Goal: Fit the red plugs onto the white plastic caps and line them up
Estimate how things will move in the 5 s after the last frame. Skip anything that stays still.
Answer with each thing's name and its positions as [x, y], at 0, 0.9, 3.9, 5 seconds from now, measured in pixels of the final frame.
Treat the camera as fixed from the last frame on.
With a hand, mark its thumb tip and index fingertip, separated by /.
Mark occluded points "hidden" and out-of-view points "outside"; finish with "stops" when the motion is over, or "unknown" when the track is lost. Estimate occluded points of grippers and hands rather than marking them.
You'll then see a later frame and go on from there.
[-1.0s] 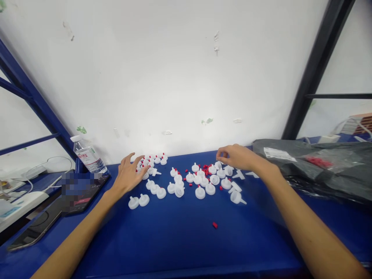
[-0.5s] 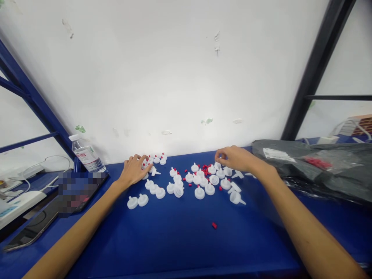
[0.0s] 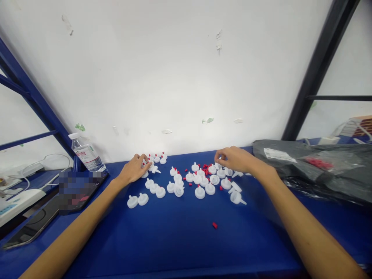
white plastic spout cap: [145, 174] [146, 174] [135, 171] [135, 171]
left hand: [151, 162]/[147, 162] [148, 162]/[142, 171] [237, 145]/[236, 153] [237, 146]/[233, 151]
right hand: [218, 161]/[217, 163] [218, 162]/[217, 164] [252, 161]/[250, 154] [268, 163]/[266, 163]

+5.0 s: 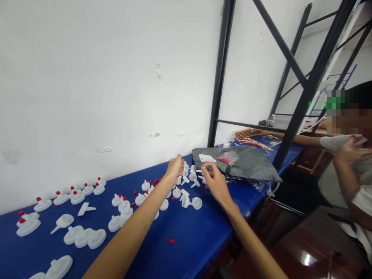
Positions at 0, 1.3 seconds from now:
left hand: [183, 158]/[180, 163] [192, 176]/[188, 179]
right hand: [204, 169]/[202, 169] [213, 177]/[204, 173]

